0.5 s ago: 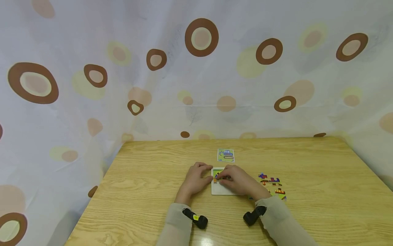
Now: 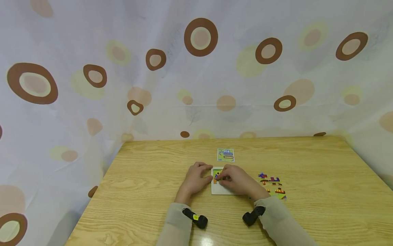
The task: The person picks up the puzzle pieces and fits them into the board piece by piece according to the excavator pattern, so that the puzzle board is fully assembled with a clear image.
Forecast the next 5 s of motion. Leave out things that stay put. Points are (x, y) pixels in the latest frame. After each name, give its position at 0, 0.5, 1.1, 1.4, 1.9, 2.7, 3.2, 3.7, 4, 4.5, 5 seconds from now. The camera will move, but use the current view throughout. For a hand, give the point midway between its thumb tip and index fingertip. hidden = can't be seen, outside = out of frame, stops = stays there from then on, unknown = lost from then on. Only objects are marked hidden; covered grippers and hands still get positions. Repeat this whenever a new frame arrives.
right hand: (221, 179) (223, 179) (224, 177) (226, 175) (236, 172) (253, 170) (259, 171) (262, 173) (263, 175) (263, 176) (261, 173)

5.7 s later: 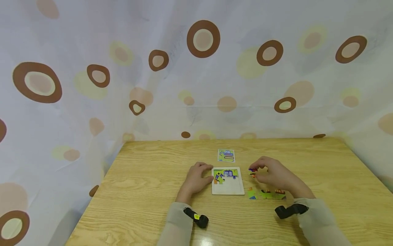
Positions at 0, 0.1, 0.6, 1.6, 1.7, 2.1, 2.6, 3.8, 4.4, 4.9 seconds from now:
purple and red puzzle piece with excavator cab: (253, 172) (251, 172) (239, 172) (229, 176) (228, 176) (226, 178) stops
right hand: (254, 171) (253, 171) (241, 170) (232, 175) (231, 175) (229, 178) stops

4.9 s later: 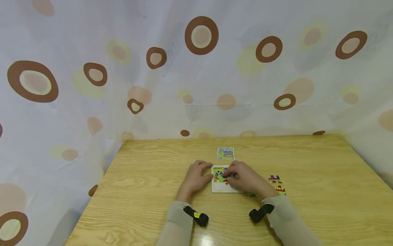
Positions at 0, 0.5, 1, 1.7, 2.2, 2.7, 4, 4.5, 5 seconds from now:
purple and red puzzle piece with excavator rear: (275, 178) (275, 178) (275, 178) (275, 178) (275, 178) (275, 178) (275, 176) (272, 172) (263, 169)
right hand: (229, 176) (233, 173) (246, 169) (267, 168) (271, 169) (275, 173) (276, 176) (272, 171) (264, 169)

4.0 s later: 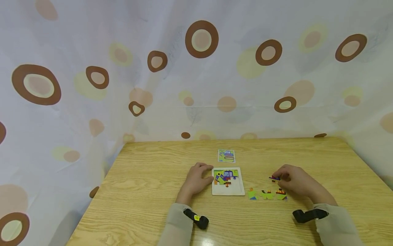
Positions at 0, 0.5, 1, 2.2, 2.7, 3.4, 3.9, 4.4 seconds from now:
purple and red puzzle piece with excavator rear: (275, 178) (272, 174) (263, 172) (238, 174) (235, 178) stops
right hand: (276, 178) (272, 173) (264, 171) (242, 173) (239, 178) stops

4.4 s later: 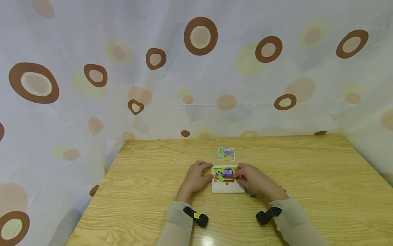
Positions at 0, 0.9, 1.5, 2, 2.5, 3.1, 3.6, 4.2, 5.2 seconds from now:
green and blue corner puzzle piece: (252, 194) (252, 194) (252, 194) (251, 191) (253, 190) (247, 185) (238, 179) (227, 180) (218, 184)
right hand: (237, 178) (240, 175) (249, 180) (252, 187) (254, 190) (249, 182) (239, 177) (230, 179) (221, 185)

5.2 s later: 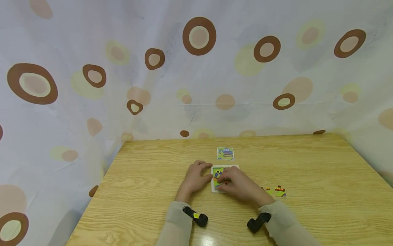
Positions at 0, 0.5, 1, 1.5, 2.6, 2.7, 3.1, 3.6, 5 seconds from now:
right hand: (220, 184) (220, 184) (221, 184) (222, 185) (221, 186) (221, 185) (225, 180) (235, 175) (261, 175)

